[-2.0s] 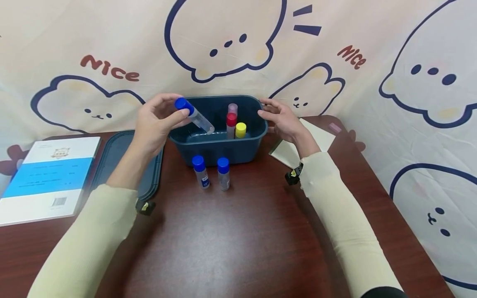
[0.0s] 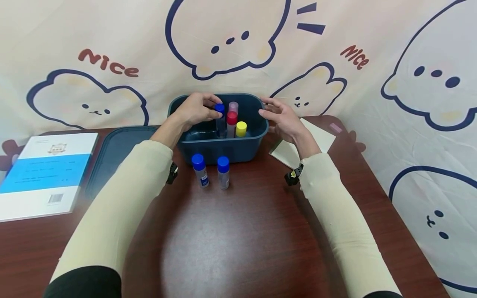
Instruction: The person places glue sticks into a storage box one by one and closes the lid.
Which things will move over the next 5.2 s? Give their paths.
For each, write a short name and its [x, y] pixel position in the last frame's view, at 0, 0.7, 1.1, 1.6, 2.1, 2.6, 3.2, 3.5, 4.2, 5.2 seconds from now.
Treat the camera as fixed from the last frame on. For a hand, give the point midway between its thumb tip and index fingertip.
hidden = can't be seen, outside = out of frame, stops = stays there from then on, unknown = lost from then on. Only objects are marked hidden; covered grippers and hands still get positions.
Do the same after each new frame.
blue-capped glue stick with blue label: [200, 170] [200, 170] [200, 170] [200, 170] [200, 170] [200, 170] [201, 172] [200, 171] [194, 164] [192, 134]
left hand: [217, 110] [211, 98] [208, 101] [199, 115] [196, 128] [196, 149] [199, 162] [199, 163] [189, 153] [169, 121]

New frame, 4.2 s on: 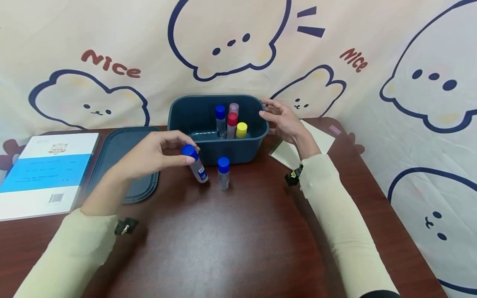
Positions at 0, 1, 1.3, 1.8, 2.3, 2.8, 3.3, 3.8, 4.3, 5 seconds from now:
blue-capped glue stick with blue label: [195, 164] [193, 135] [193, 124] [206, 121] [214, 124] [216, 128] [216, 131] stops
left hand: [190, 154] [170, 121] [166, 113] [194, 106] [213, 112] [216, 120] [216, 124] [216, 124] [213, 118] [210, 131]

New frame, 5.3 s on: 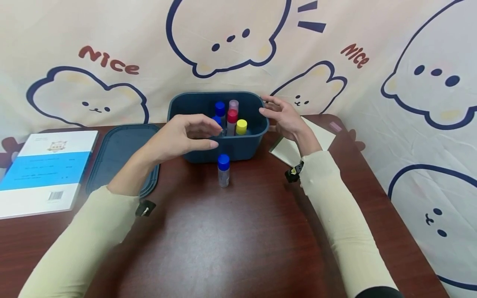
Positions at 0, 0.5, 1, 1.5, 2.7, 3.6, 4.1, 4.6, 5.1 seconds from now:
clear glue stick with blue cap: [224, 171] [224, 171] [224, 171] [222, 171] [208, 142] [181, 117] [181, 113] [194, 112] [203, 114]
left hand: [213, 136] [217, 154] [221, 161] [219, 161] [181, 129] [151, 103] [165, 96] [185, 95] [199, 99]

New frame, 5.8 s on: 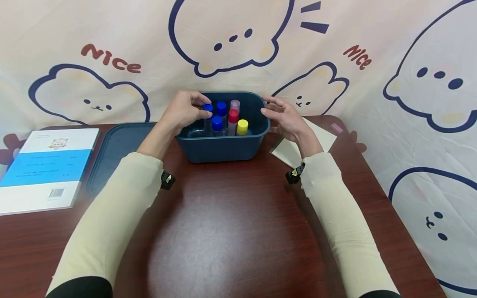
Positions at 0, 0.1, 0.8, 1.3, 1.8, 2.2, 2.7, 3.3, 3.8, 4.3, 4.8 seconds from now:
dark teal storage box lid: [125, 160] [125, 160] [125, 160] [125, 160] [125, 160] [125, 160] [125, 160] [125, 160] [125, 160] [133, 162] [139, 160]
left hand: [206, 109] [206, 110] [205, 106] [194, 100] [172, 100] [156, 108] [125, 119] [108, 133] [101, 142] [103, 149] [103, 149]

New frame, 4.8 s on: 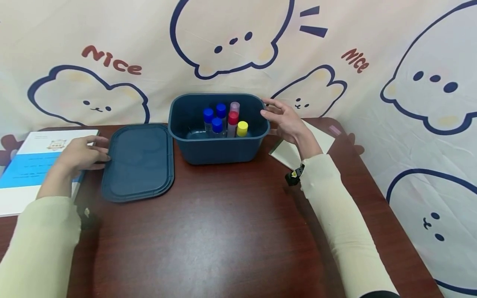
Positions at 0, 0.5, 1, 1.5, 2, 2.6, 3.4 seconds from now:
dark teal storage box lid: [139, 161] [139, 161] [133, 149] [124, 134] [118, 127] [131, 106] [157, 92]
left hand: [102, 150] [99, 146] [90, 135] [78, 120] [66, 114] [80, 104] [106, 95]
right hand: [256, 105] [256, 105] [263, 102] [272, 90] [228, 100] [190, 110] [204, 94]

